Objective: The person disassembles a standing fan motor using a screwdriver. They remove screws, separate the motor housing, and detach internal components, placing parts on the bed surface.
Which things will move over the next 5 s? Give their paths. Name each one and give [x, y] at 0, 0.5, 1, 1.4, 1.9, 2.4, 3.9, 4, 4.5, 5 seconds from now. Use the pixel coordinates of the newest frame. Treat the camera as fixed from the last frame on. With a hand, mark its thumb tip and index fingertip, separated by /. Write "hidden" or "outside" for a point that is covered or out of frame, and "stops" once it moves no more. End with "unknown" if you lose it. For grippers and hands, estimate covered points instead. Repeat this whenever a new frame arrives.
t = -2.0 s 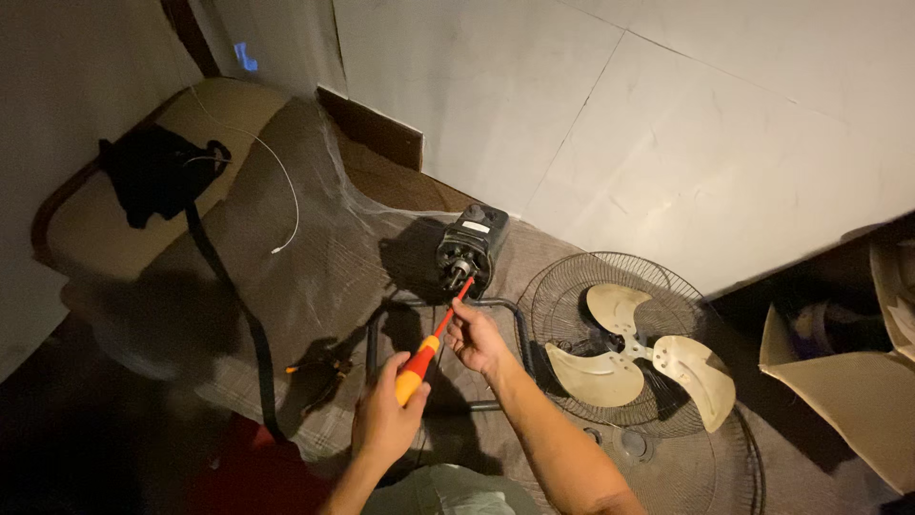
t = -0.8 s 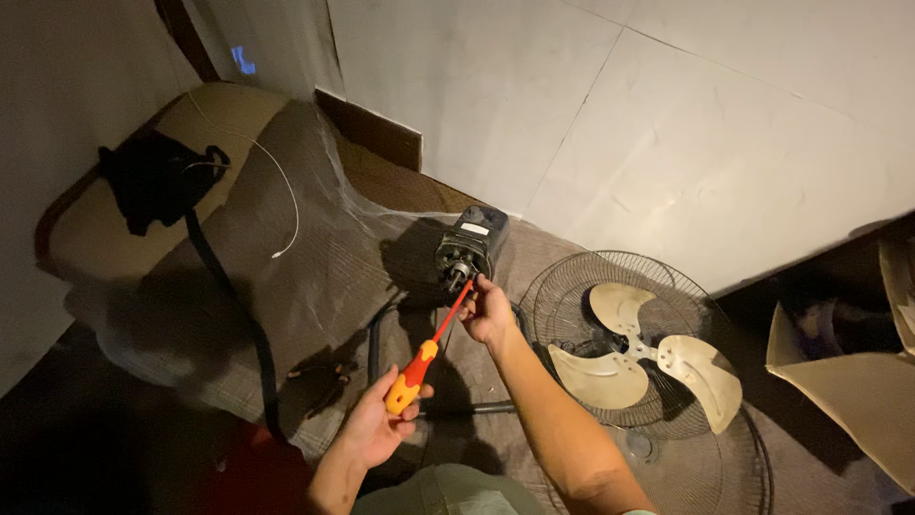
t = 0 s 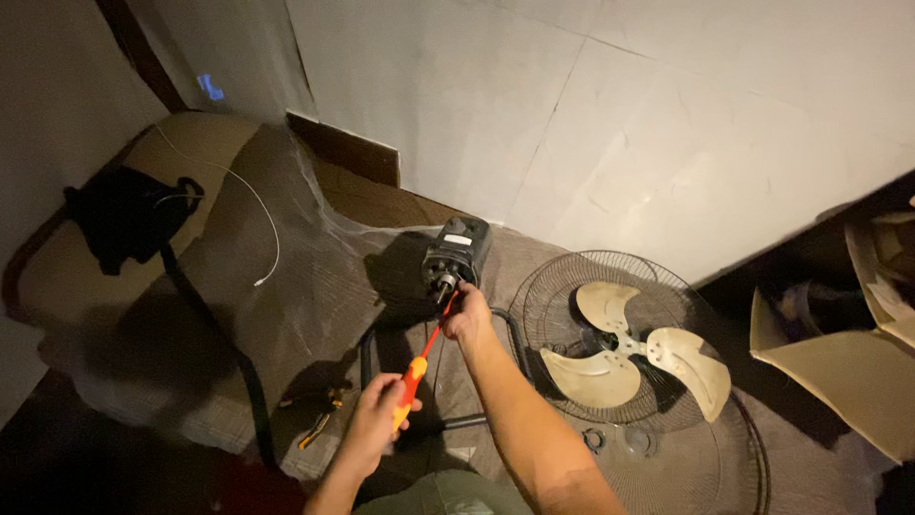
red and yellow screwdriver: [419, 363] [420, 365] [418, 367] [394, 387] [378, 409] [380, 410] [358, 397] [351, 396] [295, 346] [297, 336]
left hand: [401, 386]/[405, 382] [394, 379]/[409, 384] [413, 395]/[403, 377] [378, 412]/[382, 396] [360, 426]/[363, 416] [360, 422]/[366, 413] [338, 412]/[344, 402] [333, 410]/[339, 398] [287, 360]/[288, 351] [407, 282]/[411, 270]
right hand: [460, 282]/[452, 282] [457, 284]/[451, 282] [457, 283]/[454, 285] [462, 288]/[456, 285] [471, 299]/[468, 299] [466, 310]/[464, 316] [472, 341]/[466, 349] [462, 376]/[459, 380] [450, 372]/[460, 374] [485, 316]/[481, 315]

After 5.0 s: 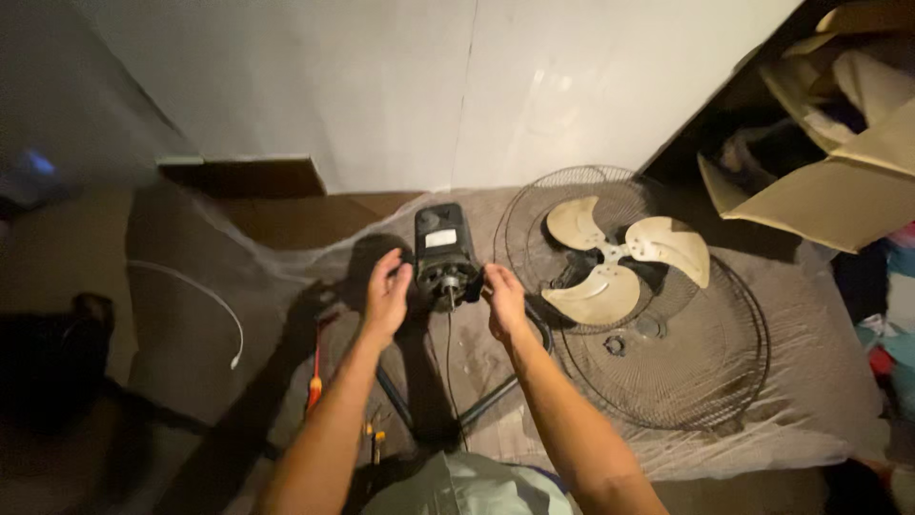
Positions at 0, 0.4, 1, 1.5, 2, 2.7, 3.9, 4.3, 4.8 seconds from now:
black motor front cover plate: [449, 280] [456, 282] [462, 291] [513, 307] [597, 331] [653, 363] [634, 340] stops
round gray control knob: [429, 220] [429, 220] [429, 220] [429, 220] [429, 220] hidden hidden hidden [383, 55]
left hand: [406, 274]/[401, 259] [430, 261]/[428, 258] [441, 276]/[438, 273] [496, 328]/[467, 284] [565, 344]/[541, 311] [465, 251]/[402, 209] [442, 236]/[436, 224] [440, 230]/[432, 226] [379, 35]/[377, 50]
right hand: [493, 271]/[487, 271] [489, 271]/[486, 271] [474, 292]/[481, 271] [542, 304]/[543, 290] [614, 316]/[606, 307] [656, 371]/[666, 367] [453, 301]/[482, 264] [429, 265]/[471, 222] [431, 272]/[471, 233]

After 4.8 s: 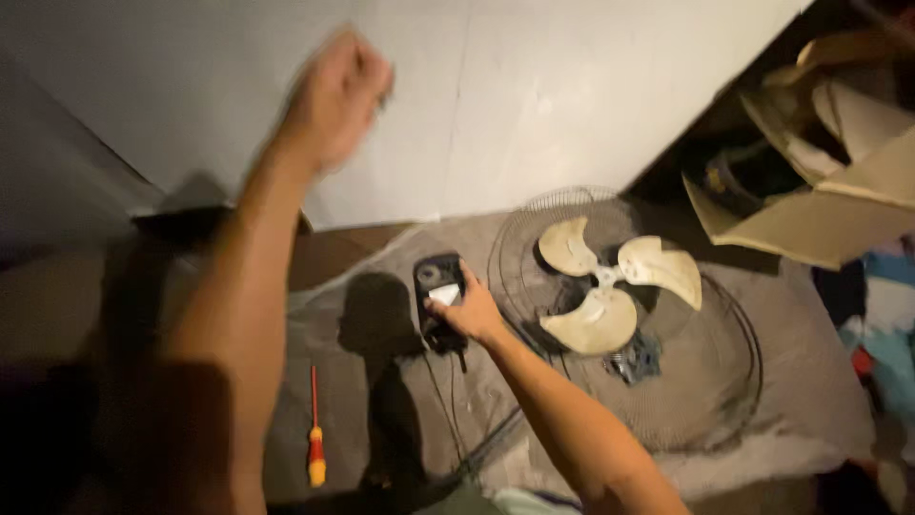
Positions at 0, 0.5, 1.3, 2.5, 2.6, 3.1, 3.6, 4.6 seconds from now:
black fan motor on tubular stand: [442, 308] [447, 304] [433, 306] [439, 305] [439, 305] [439, 305] [450, 309] [458, 325]
small black oscillation knob: [446, 266] [447, 256] [422, 131] [453, 349] [454, 358] hidden hidden hidden
left hand: [376, 78]/[373, 92] [455, 258]/[445, 247] [408, 122]/[402, 128] [487, 351]/[479, 347] [474, 347]/[455, 342] [370, 327]/[365, 328] [472, 281]/[422, 241] [496, 310]/[455, 265]
right hand: [427, 306]/[464, 262] [428, 304]/[459, 264] [418, 311]/[464, 269] [632, 428]/[619, 435] [640, 420]/[633, 428] [456, 353]/[451, 365] [443, 346]/[443, 366] [467, 386]/[457, 381]

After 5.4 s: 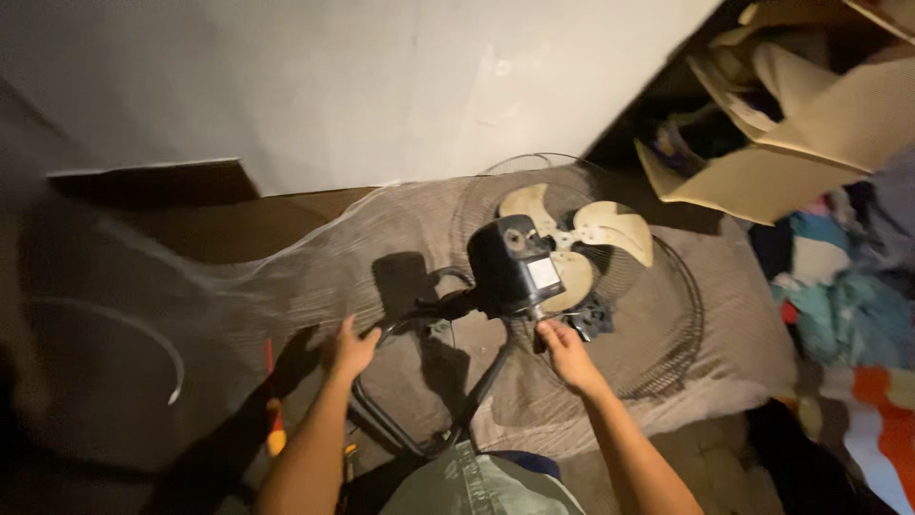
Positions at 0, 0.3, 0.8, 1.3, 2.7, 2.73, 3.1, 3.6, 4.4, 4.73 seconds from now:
black fan motor on tubular stand: [493, 283] [544, 280] [582, 285] [571, 316] [498, 329] [492, 322] [423, 312] [389, 291] [348, 283] [354, 319]
left hand: [375, 335]/[355, 321] [398, 345]/[391, 349] [415, 365]/[403, 358] [349, 426]/[331, 385] [280, 399]/[255, 374] [280, 394]/[255, 371] [304, 365]/[262, 370] outside/[350, 472] [393, 502]/[347, 439] [388, 364]/[314, 320]
right hand: [540, 325]/[535, 342] [594, 320]/[584, 334] [627, 287]/[618, 271] [643, 341]/[622, 282] [541, 325]/[543, 252] [535, 319]/[539, 245] [466, 296]/[462, 216] [427, 281]/[428, 215] [398, 280]/[396, 183] [409, 348]/[398, 246]

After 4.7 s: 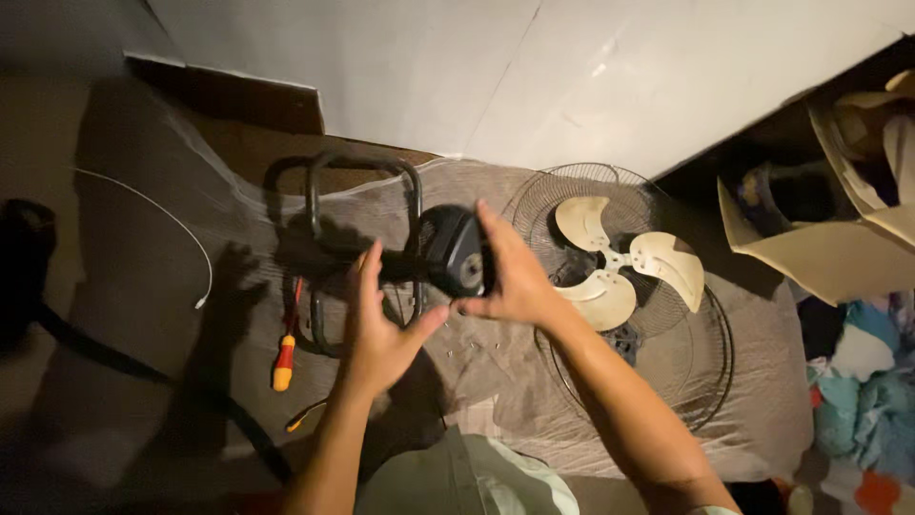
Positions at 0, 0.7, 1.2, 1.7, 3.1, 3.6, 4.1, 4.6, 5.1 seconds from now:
black fan motor on tubular stand: [435, 260] [421, 263] [412, 264] [389, 267] [388, 281] [386, 283] [393, 275] stops
left hand: [442, 317]/[385, 249] [405, 252]/[383, 205] [374, 228]/[378, 217] [342, 229]/[347, 222] [318, 264]/[375, 254] [347, 266]/[363, 250] [352, 251]/[361, 237] [347, 255]/[362, 244] [350, 251]/[355, 236]
right hand: [460, 309]/[484, 205] [483, 304]/[480, 300] [468, 300]/[467, 301] [444, 301]/[448, 303] [413, 283]/[408, 278] [414, 283]/[409, 275] [412, 281]/[407, 270] [414, 272]/[404, 261] [430, 280]/[420, 271]

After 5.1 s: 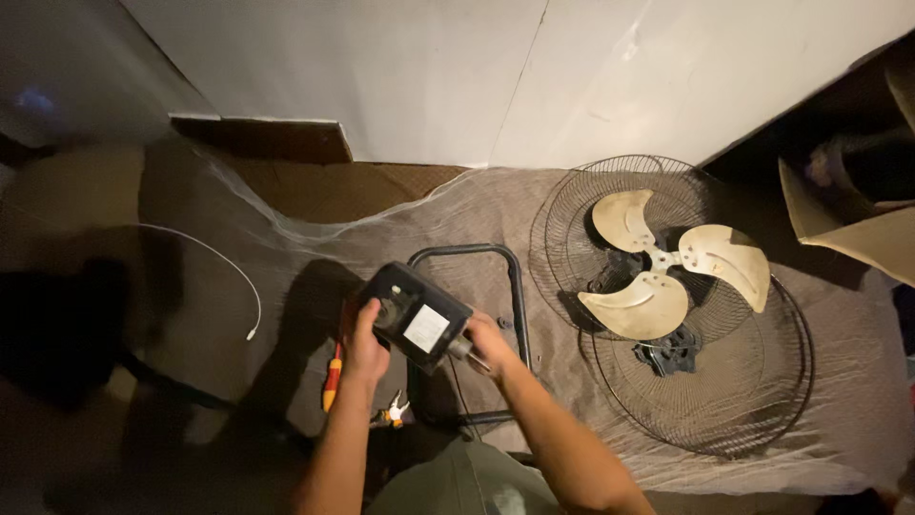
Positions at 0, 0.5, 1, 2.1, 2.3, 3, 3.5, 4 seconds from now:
red and yellow screwdriver: [336, 362] [336, 362] [336, 362] [316, 333] [432, 364] [545, 377] [609, 391] [561, 355]
black fan motor on tubular stand: [417, 319] [522, 329] [585, 342] [595, 383] [597, 375] [592, 370] [595, 360] [591, 359]
left hand: [373, 303]/[377, 286] [523, 357]/[501, 304] [377, 347]/[368, 335] [331, 387]/[327, 363] [391, 401]/[392, 362] [511, 382]/[505, 361] [541, 429]/[573, 394] [526, 358]/[526, 334]
right hand: [456, 319]/[446, 311] [546, 394]/[593, 298] [651, 398]/[674, 306] [677, 448]/[694, 355] [676, 439]/[691, 344] [661, 433]/[678, 339] [657, 421]/[667, 326] [649, 420]/[666, 326]

